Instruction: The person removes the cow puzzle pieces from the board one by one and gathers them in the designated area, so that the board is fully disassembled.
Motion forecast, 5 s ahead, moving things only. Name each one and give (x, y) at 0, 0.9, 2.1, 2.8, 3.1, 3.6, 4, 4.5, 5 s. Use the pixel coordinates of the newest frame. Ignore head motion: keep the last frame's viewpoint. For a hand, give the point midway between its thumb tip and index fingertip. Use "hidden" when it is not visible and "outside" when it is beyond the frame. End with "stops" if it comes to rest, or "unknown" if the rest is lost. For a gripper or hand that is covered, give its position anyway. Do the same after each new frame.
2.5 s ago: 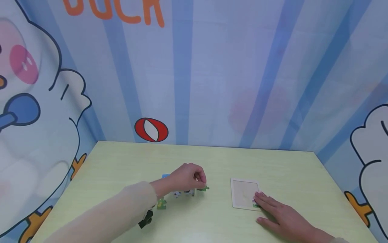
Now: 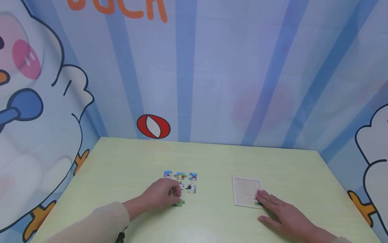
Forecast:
left hand: (181, 193) (179, 196) (188, 188) (218, 188) (230, 188) (243, 188) (247, 189) (250, 190) (251, 190)
right hand: (251, 199) (251, 199) (250, 197) (253, 196) (255, 193) stops

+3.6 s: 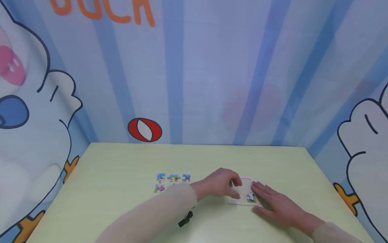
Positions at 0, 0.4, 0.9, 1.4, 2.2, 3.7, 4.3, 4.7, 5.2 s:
green and white cow puzzle corner piece: (251, 198) (251, 198) (251, 198) (251, 198) (251, 197) (251, 195) (244, 192) (236, 190) (227, 192)
left hand: (235, 186) (239, 187) (242, 187) (243, 188) (245, 189) (246, 187) (239, 183) (232, 182) (222, 183)

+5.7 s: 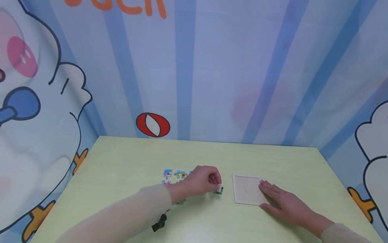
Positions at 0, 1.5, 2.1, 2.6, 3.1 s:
green and white cow puzzle corner piece: (219, 190) (195, 197) (193, 200) stops
left hand: (216, 182) (193, 188) (192, 189) (192, 190) (192, 194)

